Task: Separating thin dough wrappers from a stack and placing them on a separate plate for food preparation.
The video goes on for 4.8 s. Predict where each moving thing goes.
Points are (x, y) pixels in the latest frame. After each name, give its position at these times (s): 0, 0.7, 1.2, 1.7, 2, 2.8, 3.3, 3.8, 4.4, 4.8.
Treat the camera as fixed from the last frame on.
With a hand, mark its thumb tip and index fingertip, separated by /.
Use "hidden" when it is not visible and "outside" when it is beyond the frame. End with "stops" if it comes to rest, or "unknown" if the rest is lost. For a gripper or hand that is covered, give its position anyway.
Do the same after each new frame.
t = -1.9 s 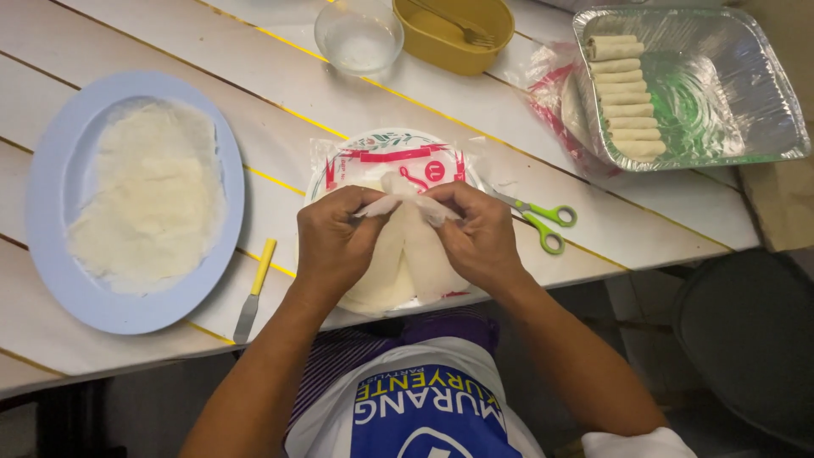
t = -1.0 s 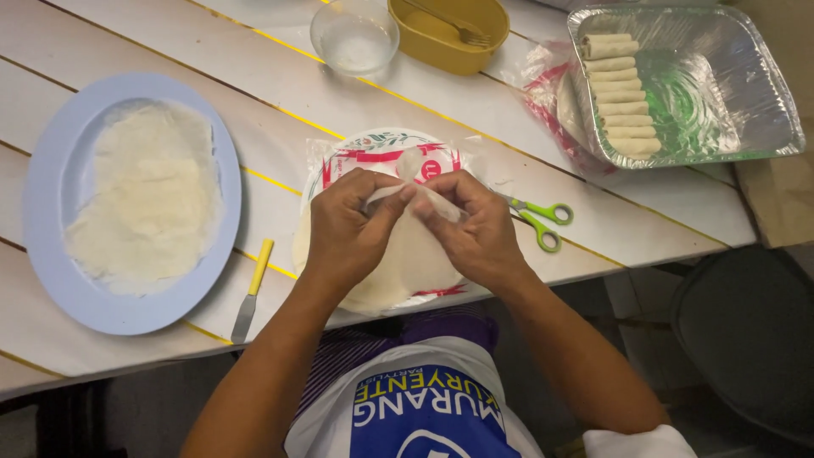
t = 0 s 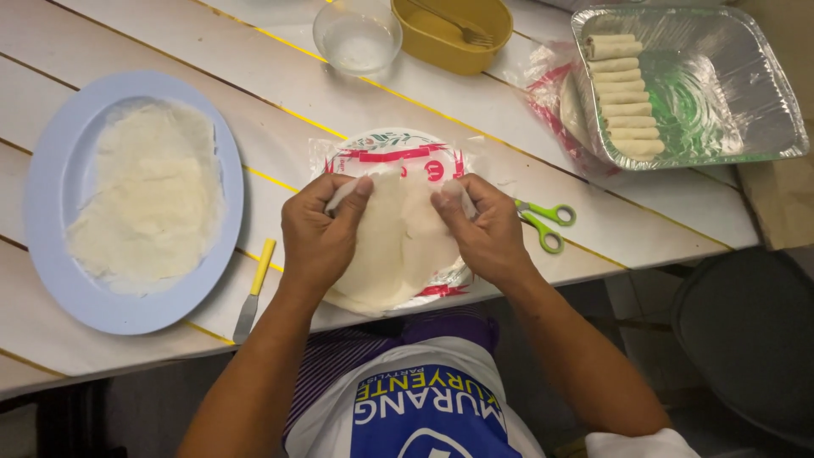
thin round dough wrapper: (371, 235) (331, 232) (291, 230) (265, 208) (310, 229) (305, 229) (312, 228) (263, 219) (114, 196) (126, 211)
torn translucent wrapper piece: (430, 235) (443, 234) (448, 243) (444, 249) (433, 266) (434, 285) (430, 284) (437, 276) (431, 270) (417, 256)
left hand: (360, 179)/(366, 194) (310, 191)/(309, 193) (265, 204)/(266, 203) (257, 190)/(254, 172) (277, 208)/(286, 182) (286, 203)/(293, 193) (285, 208)/(300, 185) (233, 196)/(240, 169) (47, 142)/(28, 106) (48, 186)/(45, 165)
right hand: (441, 193)/(440, 205) (461, 199)/(461, 211) (461, 209)/(462, 218) (439, 220)/(443, 205) (397, 257)/(385, 223) (372, 245)/(368, 260) (373, 256)/(367, 217) (393, 232)/(382, 199) (435, 233)/(426, 206) (437, 216)/(426, 191)

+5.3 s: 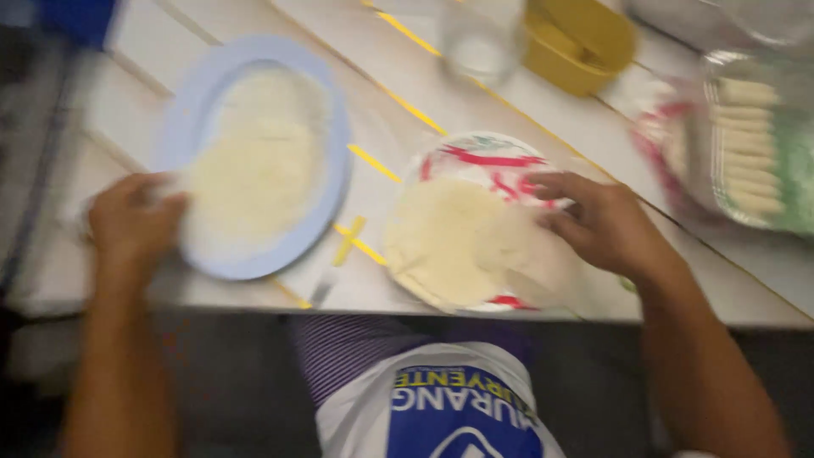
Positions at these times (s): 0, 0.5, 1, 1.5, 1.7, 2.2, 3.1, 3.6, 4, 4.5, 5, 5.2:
torn translucent wrapper piece: (532, 254) (523, 196) (531, 216) (636, 280) (722, 270) (707, 273) (716, 265) stops
stack of round dough wrappers: (448, 242) (448, 242) (448, 242) (448, 242) (448, 242) (448, 242) (458, 231) (458, 231) (464, 224) (477, 222) stops
left hand: (182, 198)/(168, 184) (390, 203)/(375, 144) (510, 212)/(500, 207) (505, 250)/(510, 236) (454, 227)/(458, 211) (395, 228)/(386, 202) (399, 259)/(381, 220) (417, 279)/(380, 217) (439, 242)/(441, 229) (455, 247)/(419, 208) (451, 259)/(422, 211) (449, 265)/(422, 213)
right hand: (541, 223)/(528, 184) (566, 179)/(558, 137) (554, 236)/(562, 185) (678, 263)/(667, 249) (802, 272)/(771, 243) (687, 277)/(699, 238) (431, 278)/(431, 262) (444, 273)/(449, 264) (450, 282)/(468, 245) (477, 268)/(481, 253) (477, 273)/(479, 257) (470, 274)/(475, 251)

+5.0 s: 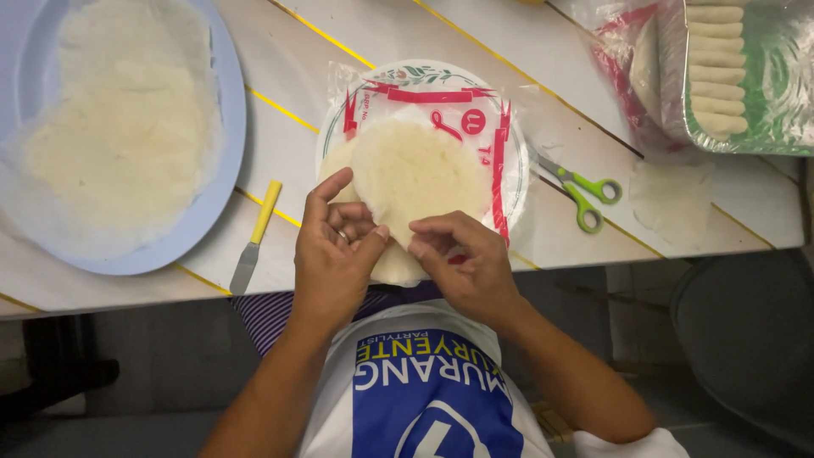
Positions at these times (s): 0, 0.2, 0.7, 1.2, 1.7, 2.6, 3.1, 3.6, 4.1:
stack of round dough wrappers: (417, 181) (417, 181) (417, 182) (421, 181) (447, 190) (452, 194) (420, 206) (382, 213) (373, 219)
left hand: (382, 230)/(344, 174) (381, 237)/(344, 178) (388, 248)/(349, 179) (398, 242)/(352, 178) (409, 247)/(352, 185) (416, 256)/(348, 189) (345, 254)/(278, 185) (324, 284)/(253, 230) (333, 290)/(272, 233)
right hand: (411, 246)/(412, 226) (402, 249)/(406, 221) (402, 245)/(403, 217) (420, 235)/(422, 210) (421, 263)/(420, 248) (444, 273)/(459, 245) (436, 279)/(437, 265) (422, 285)/(425, 270) (400, 285)/(397, 285)

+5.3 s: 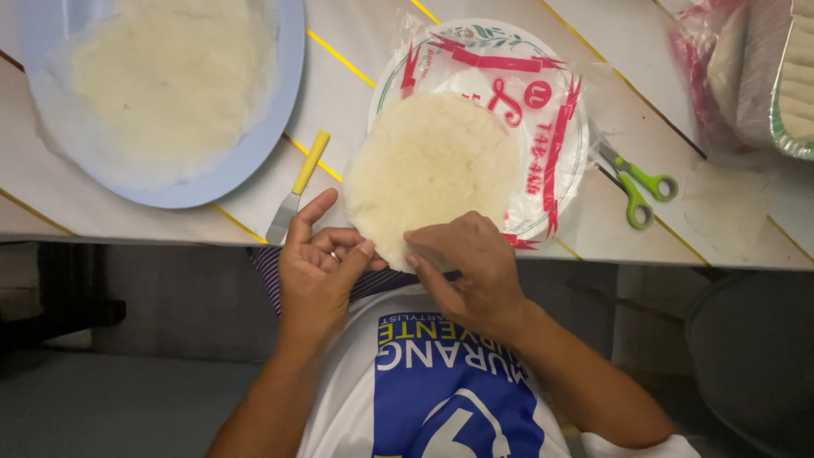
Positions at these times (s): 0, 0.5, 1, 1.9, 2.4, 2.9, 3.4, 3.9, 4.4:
stack of round dough wrappers: (430, 176) (430, 166) (431, 160) (432, 169) (442, 166) (460, 169) (458, 181) (454, 164) (442, 162)
left hand: (370, 246)/(329, 196) (387, 247)/(344, 185) (407, 244)/(359, 174) (391, 242)/(351, 178) (432, 255)/(428, 251) (420, 251)/(420, 248) (462, 270)/(452, 254) (460, 246)/(451, 208) (440, 239)/(436, 202)
right hand: (413, 254)/(403, 241) (397, 253)/(399, 227) (419, 240)/(417, 221) (421, 275)/(427, 237) (453, 253)/(451, 246) (512, 239)/(520, 209) (497, 234)/(510, 194) (472, 244)/(481, 200) (464, 244)/(472, 201)

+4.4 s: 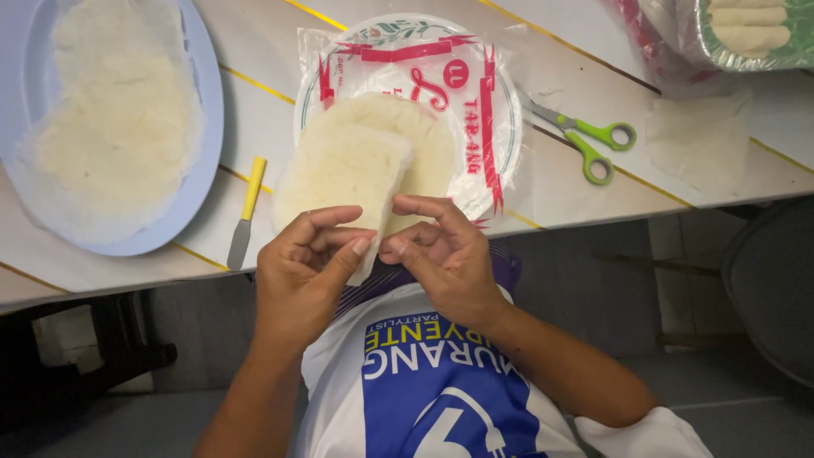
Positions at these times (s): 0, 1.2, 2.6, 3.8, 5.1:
stack of round dough wrappers: (356, 172) (365, 179) (342, 181) (341, 181) (351, 175)
left hand: (368, 245)/(359, 210) (365, 234)/(360, 177) (280, 249)/(205, 215) (302, 250)/(254, 213) (310, 241)/(271, 205)
right hand: (396, 244)/(398, 201) (381, 284)/(381, 251) (360, 245)/(356, 223) (336, 249)/(323, 239) (344, 225)/(338, 219)

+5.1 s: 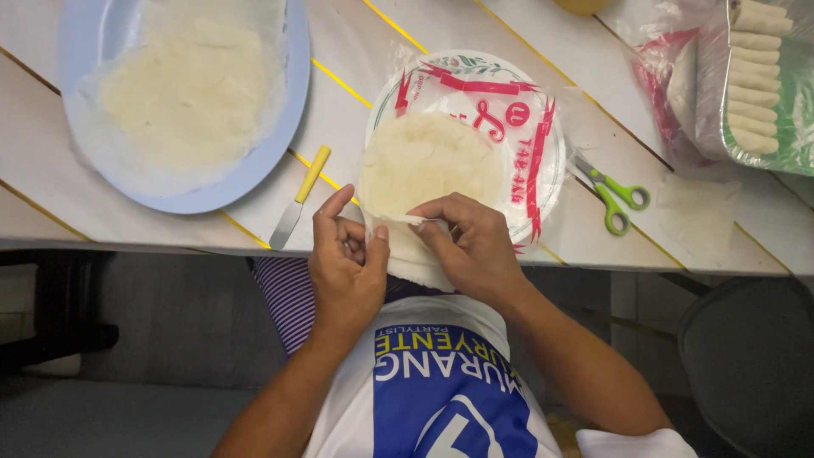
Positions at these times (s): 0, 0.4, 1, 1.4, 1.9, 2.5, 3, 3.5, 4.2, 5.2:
stack of round dough wrappers: (430, 178) (430, 179) (436, 184) (465, 175) (476, 169) (474, 165) (481, 160) (474, 159) (472, 154) (455, 163)
left hand: (372, 232)/(342, 190) (375, 226)/(346, 186) (408, 245)/(404, 207) (462, 223)/(466, 221) (507, 215)/(501, 205) (504, 206)/(498, 205) (525, 207)/(512, 196) (494, 191)/(492, 193) (500, 201)/(499, 173) (515, 209)/(511, 179)
right hand: (417, 222)/(411, 216) (410, 236)/(406, 226) (447, 246)/(442, 241) (498, 218)/(571, 177) (512, 205)/(567, 162) (516, 193)/(536, 168) (513, 200)/(528, 172) (512, 204)/(527, 176) (506, 202)/(518, 176) (516, 217)/(525, 206)

